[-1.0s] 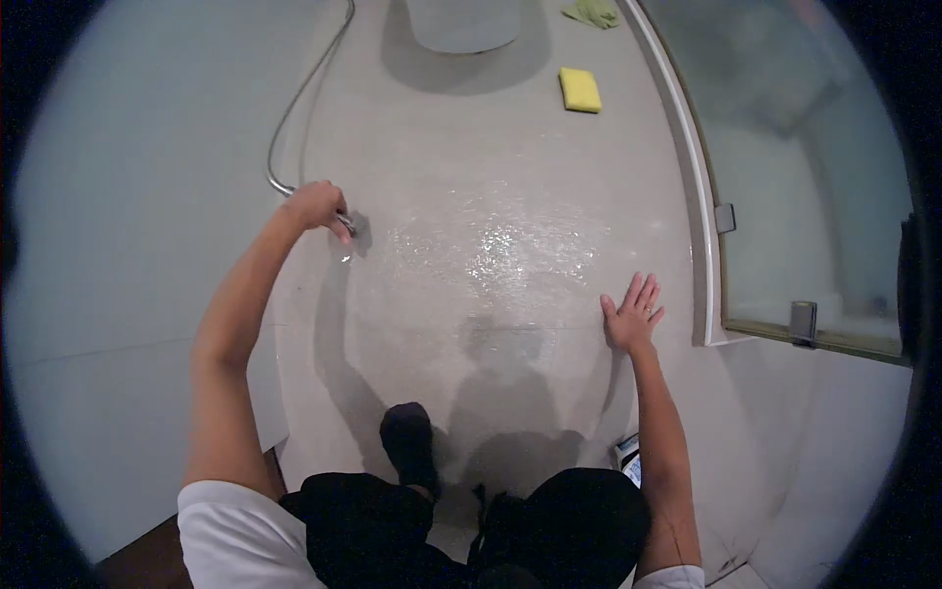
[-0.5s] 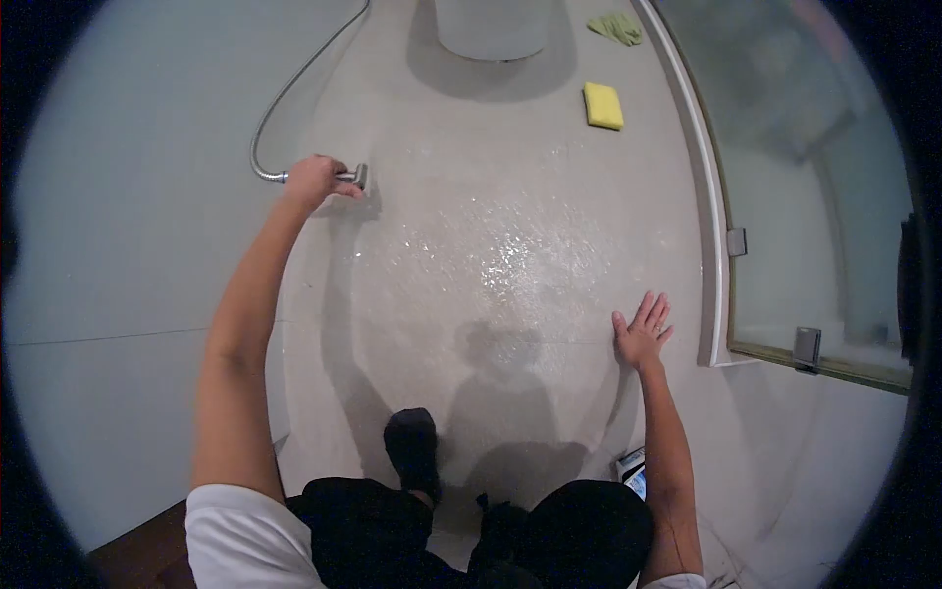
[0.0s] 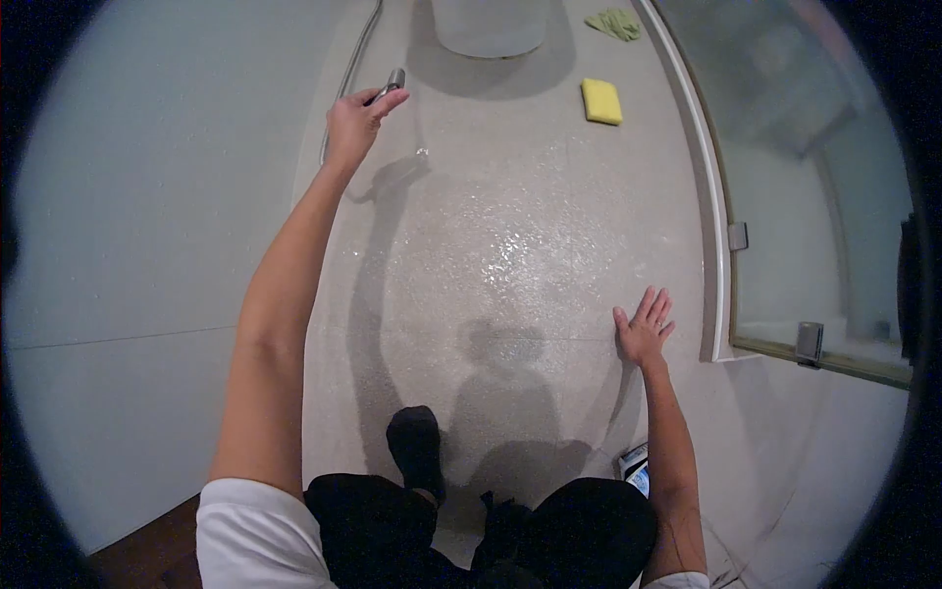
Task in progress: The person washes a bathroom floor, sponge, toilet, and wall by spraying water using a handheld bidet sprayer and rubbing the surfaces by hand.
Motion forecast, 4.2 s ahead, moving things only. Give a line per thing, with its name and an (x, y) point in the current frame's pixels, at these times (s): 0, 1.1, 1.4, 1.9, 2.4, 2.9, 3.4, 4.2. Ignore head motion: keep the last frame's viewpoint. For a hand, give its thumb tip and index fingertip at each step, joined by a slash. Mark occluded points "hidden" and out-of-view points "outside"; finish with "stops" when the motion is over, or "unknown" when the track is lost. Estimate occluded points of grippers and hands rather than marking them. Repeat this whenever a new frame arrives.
chrome handheld bidet sprayer: (383, 93) (515, 114) (537, 91) (561, 150) (550, 136) (478, 189) (335, 215) (290, 261)
left hand: (407, 96)/(387, 105) (538, 127)/(517, 119) (563, 106)/(540, 98) (575, 168)/(561, 145) (565, 151)/(547, 129) (489, 215)/(476, 188) (338, 247)/(335, 217) (285, 274)/(291, 256)

